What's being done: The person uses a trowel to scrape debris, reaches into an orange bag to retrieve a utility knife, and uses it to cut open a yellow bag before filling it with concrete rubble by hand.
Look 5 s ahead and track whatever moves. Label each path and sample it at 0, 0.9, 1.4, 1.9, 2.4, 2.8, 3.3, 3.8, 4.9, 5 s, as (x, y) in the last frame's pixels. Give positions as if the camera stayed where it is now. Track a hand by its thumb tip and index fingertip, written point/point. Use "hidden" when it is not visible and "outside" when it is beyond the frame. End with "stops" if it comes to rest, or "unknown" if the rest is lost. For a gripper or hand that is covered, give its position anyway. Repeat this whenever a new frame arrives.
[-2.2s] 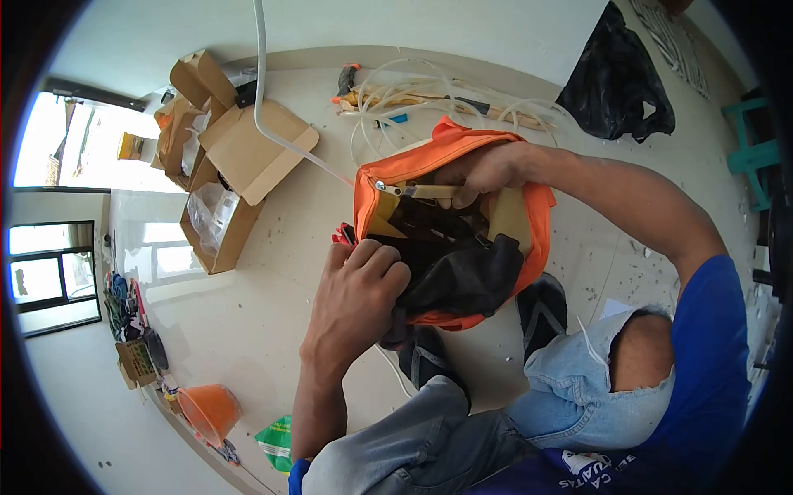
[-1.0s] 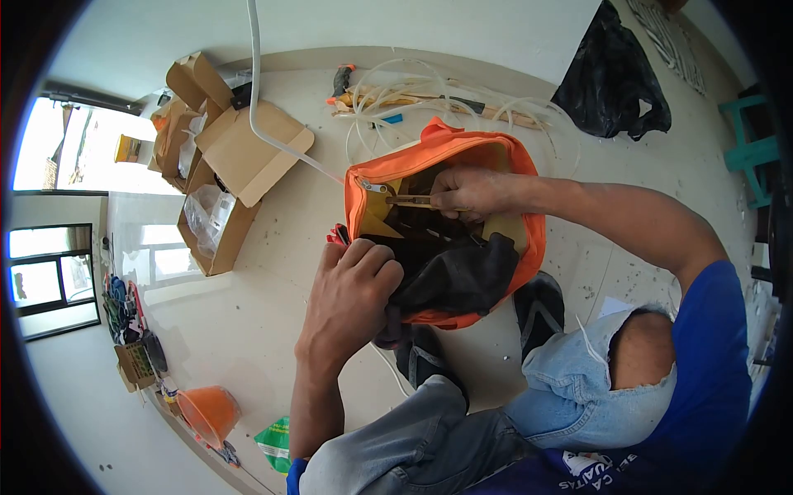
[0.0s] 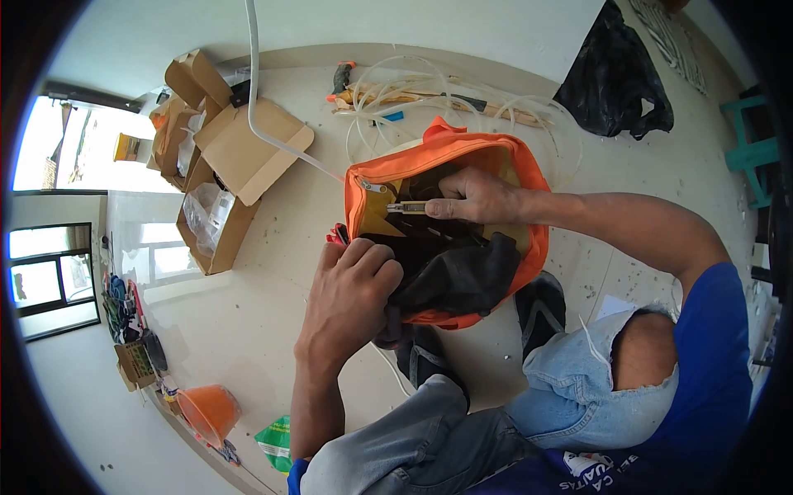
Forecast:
orange and beige tool bag: (446, 223) (445, 223) (444, 223) (443, 222) (445, 222) (447, 223) (442, 233) (433, 242) stops
yellow utility knife: (414, 207) (417, 201) (420, 197) (413, 192) (434, 183) (448, 177) (430, 202) hidden (400, 212) (406, 209)
left hand: (383, 293)/(389, 281) (381, 292)/(389, 280) (380, 292)/(388, 279) (378, 293)/(388, 279) (375, 292)/(386, 280) (373, 293)/(384, 283) (373, 312)/(378, 303) (367, 336)/(364, 327) (374, 335)/(364, 325) (379, 334)/(370, 324)
right hand: (426, 212)/(462, 213) (433, 207)/(442, 212) (436, 207)/(443, 212) (419, 195)/(450, 215) (428, 167)/(433, 167) (432, 188)/(435, 168) (436, 202)/(443, 186) (437, 194)/(427, 184) (404, 201)/(400, 203) (414, 191)/(411, 191)

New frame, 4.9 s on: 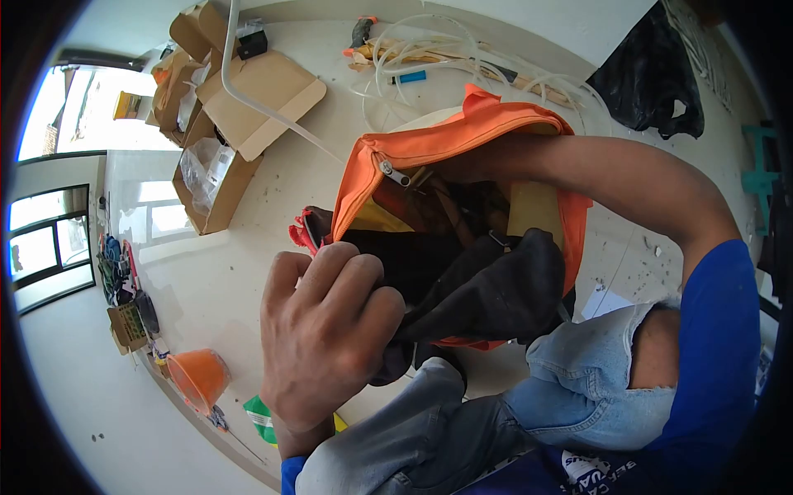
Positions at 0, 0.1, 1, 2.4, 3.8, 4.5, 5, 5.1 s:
orange and beige tool bag: (458, 217) (459, 216) (462, 212) (465, 214) (467, 246) (475, 248) (494, 216) (484, 212)
yellow utility knife: (421, 177) (428, 175) hidden hidden hidden (550, 278) (713, 338) (718, 397)
left hand: (390, 321)/(380, 309) (397, 320)/(388, 309) (412, 323)/(411, 315) (424, 325)/(419, 316) (389, 345)/(383, 336) (426, 360)/(422, 363) (569, 174)/(564, 117) (579, 299)/(584, 221)
right hand: (427, 165)/(421, 168) (439, 155)/(435, 155) (436, 184)/(426, 182) (499, 172)/(495, 170) (517, 204)/(502, 197) (582, 245)/(574, 241) (723, 352)/(713, 353) (725, 411)/(708, 418)

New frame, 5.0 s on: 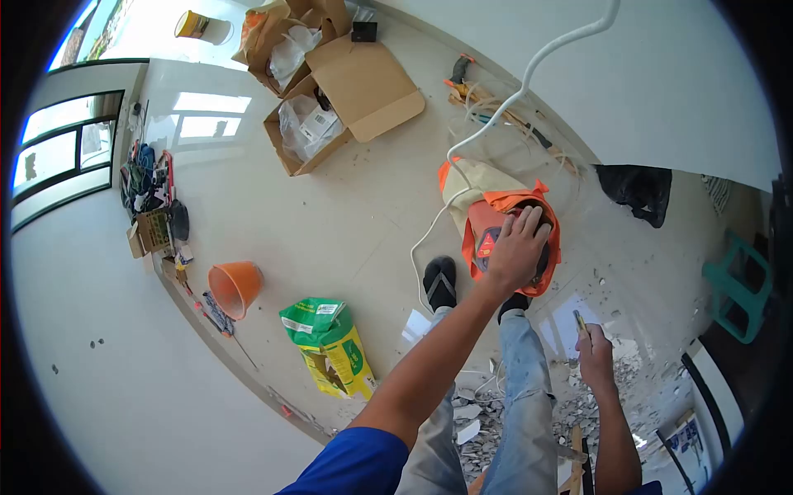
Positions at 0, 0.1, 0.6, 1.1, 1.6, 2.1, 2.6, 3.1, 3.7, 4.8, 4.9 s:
yellow utility knife: (581, 325) (574, 347) hidden hidden hidden hidden hidden hidden hidden hidden hidden
left hand: (536, 245)/(544, 226) (524, 283)/(533, 262) (319, 414)/(319, 404) (340, 427)/(339, 398) (303, 391)/(300, 381) (363, 397)/(358, 381) (342, 355)/(336, 357) (403, 380)/(396, 385) (329, 404)/(322, 408) outside/(376, 475) (366, 494)/(359, 479)
right hand: (583, 333)/(582, 333) (575, 353)/(571, 357) unknown

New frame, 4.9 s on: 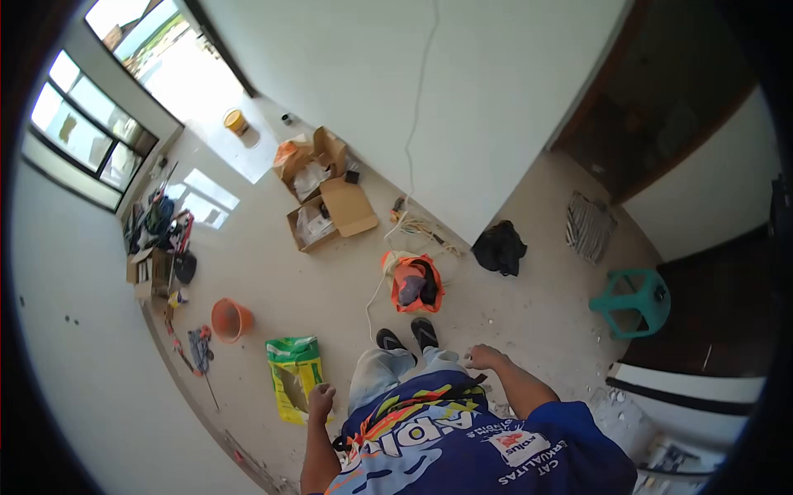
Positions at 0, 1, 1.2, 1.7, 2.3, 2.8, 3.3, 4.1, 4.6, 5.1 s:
left hand: (334, 389)/(330, 386) (331, 466)/(334, 464) (297, 471)/(300, 469) (333, 430)/(334, 429) (237, 399)/(241, 403) (282, 395)/(288, 396) (265, 447)/(270, 445) outside (269, 452)/(273, 448) (264, 437)/(267, 431)
right hand: (467, 361)/(469, 353) (284, 394)/(283, 382) (288, 360)/(288, 349) (313, 309)/(323, 304) (259, 233)/(268, 233) (252, 287)/(259, 283) (168, 357)/(171, 354) (185, 411)/(188, 405) (196, 439)/(194, 434) outside

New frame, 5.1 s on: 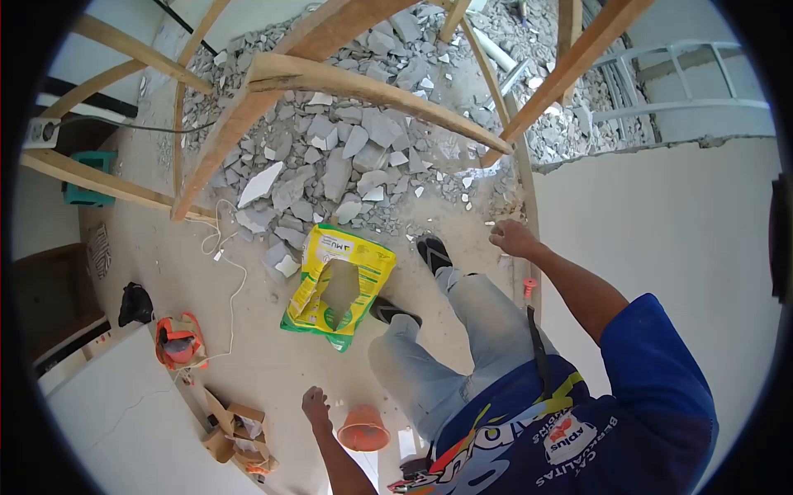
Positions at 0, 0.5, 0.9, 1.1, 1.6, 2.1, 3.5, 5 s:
yellow and green sack: (338, 286) (338, 286) (336, 285) (313, 304) (304, 306) (304, 308) (315, 305) (317, 306)
long white concrete slab: (260, 184) (260, 184) (277, 171) (252, 182) (265, 180) hidden hidden hidden
grey concrete chunk with cream patch: (284, 261) (284, 261) (284, 261) (284, 261) (284, 261) (284, 261) (277, 259) (308, 306)
left hand: (320, 390)/(318, 387) (362, 313)/(353, 321) (348, 320)/(348, 325) (321, 350)/(318, 357) (307, 324)/(302, 345) (313, 333)/(306, 343) (325, 336)/(322, 338) (326, 342)/(324, 342)
right hand: (492, 239)/(496, 234) (369, 216)/(364, 204) (283, 205)/(276, 193) (262, 190)/(257, 167) (275, 185)/(273, 173) (281, 197)/(273, 195) (291, 294)/(287, 295) (328, 316)/(308, 324)

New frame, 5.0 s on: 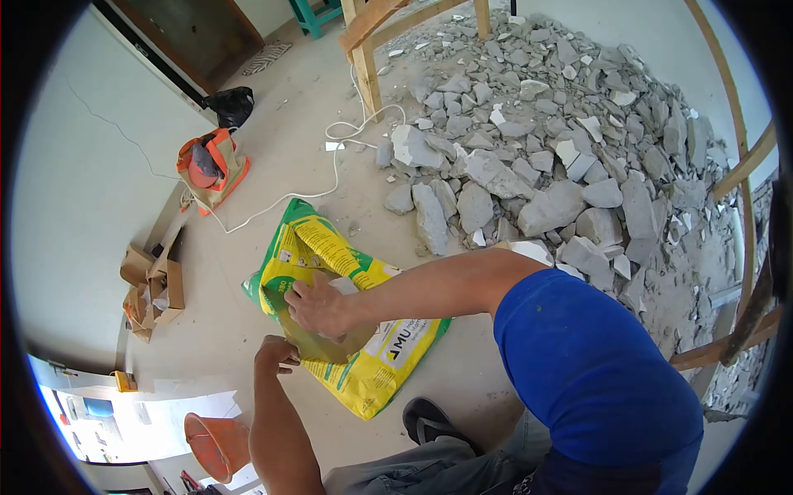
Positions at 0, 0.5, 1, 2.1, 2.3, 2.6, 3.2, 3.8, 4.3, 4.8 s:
yellow and green sack: (347, 312) (351, 309) (351, 307) (358, 306) (359, 306) (359, 301) (355, 295) (359, 304) (370, 281) (382, 257)
long white concrete slab: hidden hidden hidden (365, 270) (363, 269) (363, 269) (374, 275) (376, 322) hidden hidden
grey concrete chunk with cream patch: (337, 295) (336, 317) stops
oval grey concrete chunk: (475, 205) (475, 205) (475, 205) (475, 205) (448, 210) (345, 293) (342, 334) (340, 372) (370, 304) hidden
left hand: (298, 355)/(297, 351) (297, 353)/(295, 349) (303, 350)/(300, 347) (370, 275)/(347, 287) (429, 286)/(409, 301) (431, 287)/(409, 289) (377, 336)/(340, 336) (351, 357)/(336, 363) (392, 289)/(363, 290) (445, 293)/(420, 270)
right hand: (341, 337)/(304, 308) (416, 176)/(430, 141) (417, 209)/(425, 163) (490, 222)/(466, 195) (470, 221)/(453, 185) (366, 297)/(366, 260) (373, 297)/(361, 263) (425, 326)/(412, 314) (411, 283)/(411, 280) (400, 230)/(401, 223)

